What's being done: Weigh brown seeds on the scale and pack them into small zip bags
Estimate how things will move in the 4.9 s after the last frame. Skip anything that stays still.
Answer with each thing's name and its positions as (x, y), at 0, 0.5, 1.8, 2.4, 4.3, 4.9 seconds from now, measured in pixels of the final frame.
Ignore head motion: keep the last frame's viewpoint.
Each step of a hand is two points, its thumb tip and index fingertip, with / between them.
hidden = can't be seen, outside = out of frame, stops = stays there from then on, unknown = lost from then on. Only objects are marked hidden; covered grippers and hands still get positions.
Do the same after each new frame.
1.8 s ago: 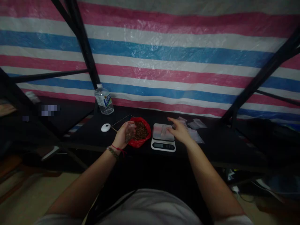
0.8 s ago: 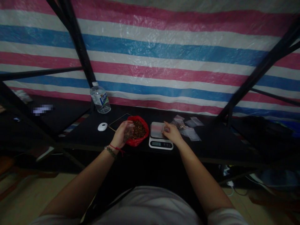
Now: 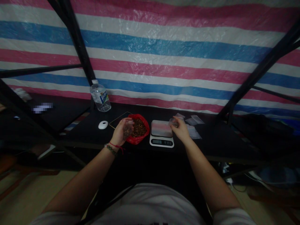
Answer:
small clear plastic cup: (173, 123) (177, 125) (164, 128) (162, 128) stops
left hand: (126, 119)/(130, 120) (128, 121)/(130, 120) stops
right hand: (171, 124)/(172, 118) (175, 127)/(175, 121) (163, 129)/(164, 122) (170, 142)/(175, 144) (135, 135)/(134, 132) (142, 124)/(140, 123)

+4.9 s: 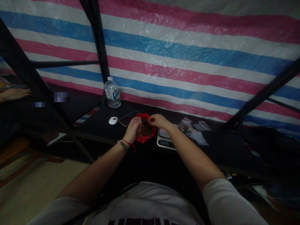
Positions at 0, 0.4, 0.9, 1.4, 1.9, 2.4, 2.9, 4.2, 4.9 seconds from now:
right hand: (151, 123)/(148, 123) (172, 124)/(169, 124) (172, 126)/(169, 124) (171, 124)/(169, 123) (172, 122)/(168, 121) (172, 119)/(167, 119) (171, 127)/(171, 123) (168, 134)/(165, 134) (173, 123)/(171, 123)

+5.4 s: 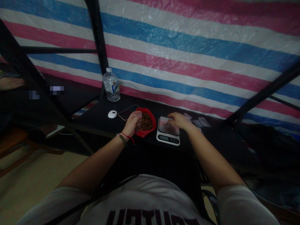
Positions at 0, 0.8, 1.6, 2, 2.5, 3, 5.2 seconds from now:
right hand: (169, 122)/(168, 117) (147, 129)/(142, 124) (144, 126)/(142, 126) (144, 127)/(141, 126) (147, 128)/(144, 127) (147, 129)/(144, 127) (171, 121)/(169, 120)

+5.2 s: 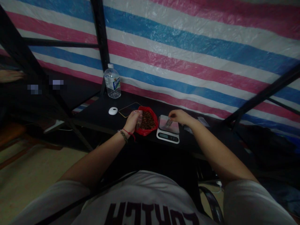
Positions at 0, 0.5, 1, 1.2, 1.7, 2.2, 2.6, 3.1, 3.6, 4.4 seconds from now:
small zip bag of brown seeds: (139, 121) hidden hidden hidden (139, 122) (140, 121) (144, 119) (147, 121) (155, 129) (156, 130)
right hand: (171, 119)/(169, 119) (170, 119)/(168, 118) (171, 114)/(167, 113) (170, 114)/(166, 114) (147, 122)/(143, 122) (160, 111)/(157, 111) (175, 118)/(175, 115) (168, 121)/(168, 116) (160, 133)/(162, 124) (167, 131)/(165, 121)

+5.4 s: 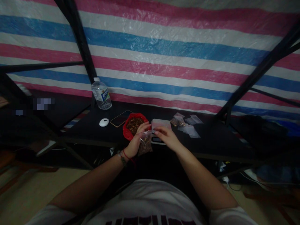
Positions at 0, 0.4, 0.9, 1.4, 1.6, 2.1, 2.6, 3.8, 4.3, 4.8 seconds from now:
small zip bag of brown seeds: (145, 143) (150, 136) (153, 131) (150, 133) (152, 140) (152, 138) (152, 141) (154, 142) hidden hidden
small clear plastic cup: (159, 128) hidden hidden hidden hidden hidden (165, 127) stops
left hand: (143, 132)/(152, 128) (154, 140)/(154, 134) (154, 139)/(153, 131) (152, 137)/(152, 132) (153, 138)/(154, 134) (148, 131)/(148, 132) (150, 135)/(150, 134) (151, 136)/(150, 136) (139, 127)/(140, 127) (142, 127)/(142, 122)
right hand: (156, 133)/(154, 131) (155, 133)/(155, 132) (152, 139)/(153, 135) (154, 134)/(154, 132) (156, 132)/(157, 133) (156, 132)/(157, 133) (154, 135)/(154, 136) (158, 132)/(157, 134) unknown

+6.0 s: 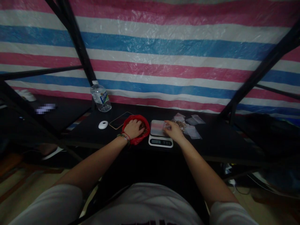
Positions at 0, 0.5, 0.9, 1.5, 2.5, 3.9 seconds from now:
small clear plastic cup: (166, 128) (165, 128) (160, 128) (138, 126) (138, 124) (138, 124)
left hand: (145, 128)/(142, 125) (145, 129)/(142, 126) (144, 126)/(142, 125) (130, 113)/(133, 116) (131, 113)/(134, 114) (131, 111)/(139, 115)
right hand: (165, 129)/(164, 121) (163, 130)/(162, 123) (158, 131)/(157, 123) (137, 131)/(136, 125) (134, 128)/(137, 125) (134, 127)/(137, 122)

